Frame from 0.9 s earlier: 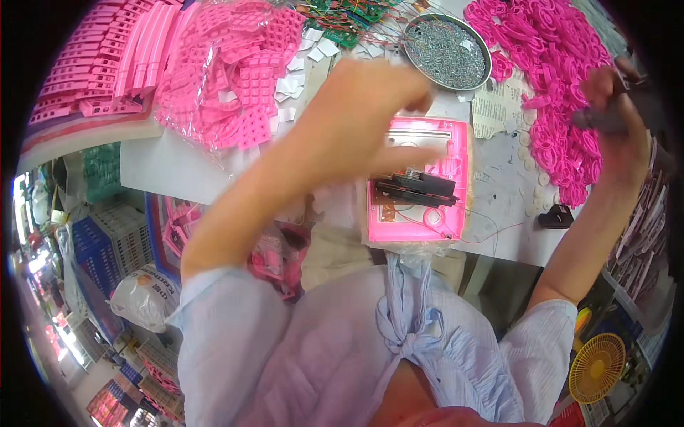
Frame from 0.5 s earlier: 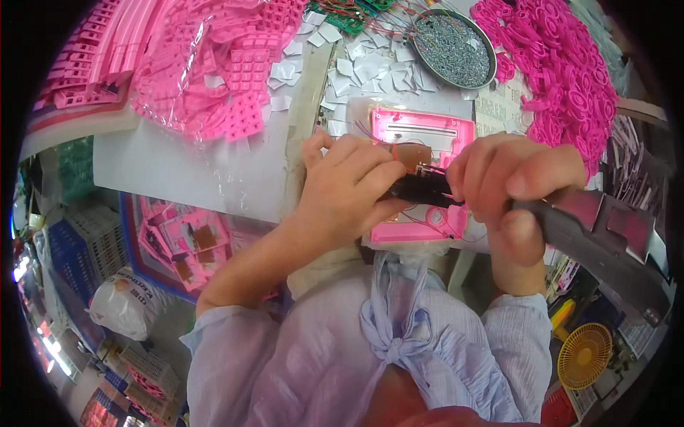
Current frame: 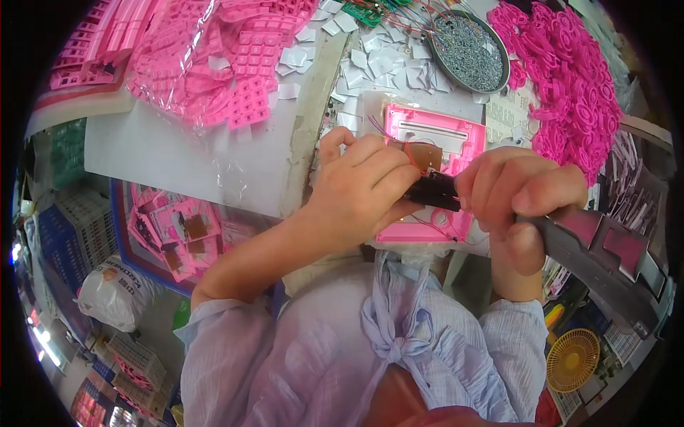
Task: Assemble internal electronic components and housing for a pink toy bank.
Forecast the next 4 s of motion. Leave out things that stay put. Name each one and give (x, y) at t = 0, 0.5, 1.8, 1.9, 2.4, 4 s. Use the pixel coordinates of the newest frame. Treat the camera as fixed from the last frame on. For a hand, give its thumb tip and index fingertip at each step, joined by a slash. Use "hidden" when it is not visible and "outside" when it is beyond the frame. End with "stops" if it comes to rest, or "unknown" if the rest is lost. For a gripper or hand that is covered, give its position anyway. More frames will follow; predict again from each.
dark grey electric screwdriver: (586, 256) (578, 234) (655, 151) (650, 165) hidden (601, 244)
black plastic roller mechanism: (430, 191) (434, 194) (432, 130) stops
left hand: (407, 210)/(413, 178) (412, 205)/(418, 179) (429, 118)/(426, 96) (464, 59)/(460, 55) (486, 83)/(474, 76) (407, 203)/(419, 185)
right hand: (499, 245)/(521, 208) (471, 277)/(495, 157) (598, 157)/(629, 140) unknown

